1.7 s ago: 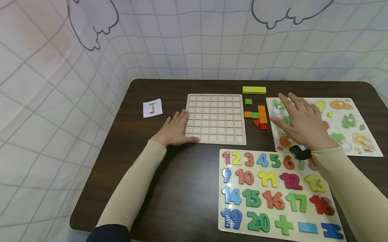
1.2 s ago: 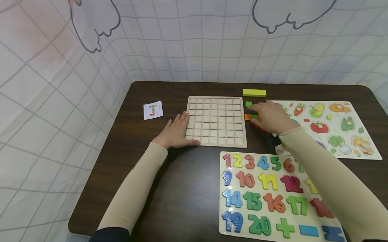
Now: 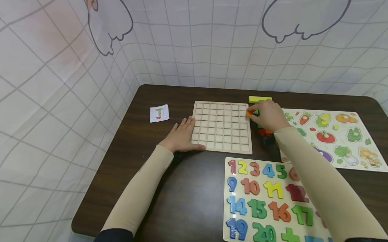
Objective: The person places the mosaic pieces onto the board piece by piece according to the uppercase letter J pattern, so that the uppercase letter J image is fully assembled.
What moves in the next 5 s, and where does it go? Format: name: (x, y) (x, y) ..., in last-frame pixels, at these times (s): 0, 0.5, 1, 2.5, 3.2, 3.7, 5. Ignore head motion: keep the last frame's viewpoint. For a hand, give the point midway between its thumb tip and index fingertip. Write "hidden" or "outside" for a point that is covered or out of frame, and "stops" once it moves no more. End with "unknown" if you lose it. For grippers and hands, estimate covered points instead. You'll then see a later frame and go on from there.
orange square tile: (249, 114) (239, 110) (230, 109) (213, 111) stops
right hand: (246, 113) (236, 110) (227, 110) (213, 109) (252, 107) (261, 115) (257, 114)

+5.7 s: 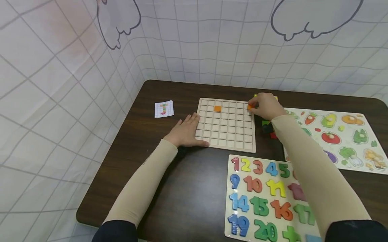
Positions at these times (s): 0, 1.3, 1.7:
orange square tile: (250, 107) (232, 110) (233, 110)
right hand: (246, 108) (229, 110) (244, 106)

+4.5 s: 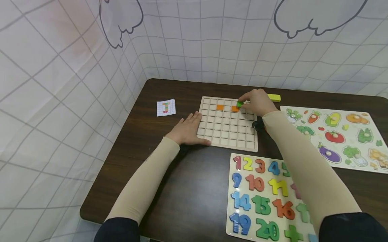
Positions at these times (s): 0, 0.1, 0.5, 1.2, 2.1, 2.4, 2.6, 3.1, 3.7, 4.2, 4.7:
green square tile: (240, 104) (236, 105) (229, 108) stops
orange square tile: (276, 122) (276, 122) (276, 122) (276, 122) (276, 122) (276, 122) (276, 122) (275, 118) (274, 116) (267, 112) (242, 110)
right hand: (238, 105) (234, 105) (226, 108) (225, 109) (264, 116) (269, 119) (270, 121) (269, 118) (268, 117) (261, 114) (238, 112)

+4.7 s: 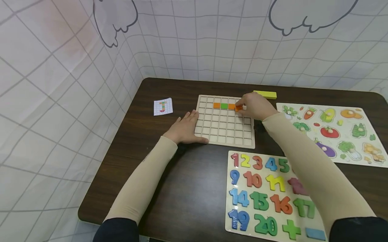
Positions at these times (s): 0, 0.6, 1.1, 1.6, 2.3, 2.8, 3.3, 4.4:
orange square tile: (239, 108) (226, 110) stops
green square tile: hidden hidden hidden hidden (263, 118) (263, 118) (263, 118) (237, 115)
right hand: (235, 110) (222, 112) (220, 114) (229, 110) (256, 118) (257, 118) (257, 118) (233, 117)

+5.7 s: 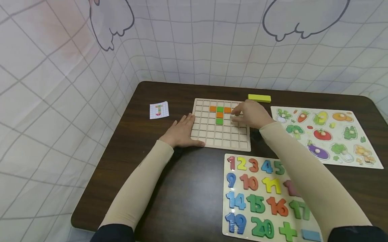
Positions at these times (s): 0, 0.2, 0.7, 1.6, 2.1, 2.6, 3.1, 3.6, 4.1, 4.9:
orange square tile: (270, 125) (270, 125) (270, 125) (266, 124) (247, 123) (224, 126) (219, 127) stops
right hand: (230, 118) (243, 118) (263, 124) (261, 124) (243, 123) (221, 126) (215, 129) (233, 124) (254, 126) (250, 127)

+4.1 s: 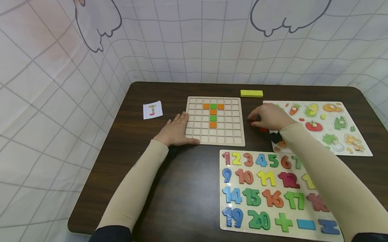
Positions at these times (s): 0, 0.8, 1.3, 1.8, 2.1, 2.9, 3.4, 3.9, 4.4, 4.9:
red quarter-circle tile: (254, 124) (250, 123) (234, 124) (217, 130) (213, 130) stops
red quarter-circle tile: (263, 130) (263, 130) (263, 130) (263, 130) (263, 130) (262, 129) (262, 128) (255, 126) (252, 125) (251, 122)
right hand: (247, 122) (244, 123) (229, 126) (212, 130) (209, 132) (229, 126) (255, 129) (253, 124) (249, 122) (247, 122)

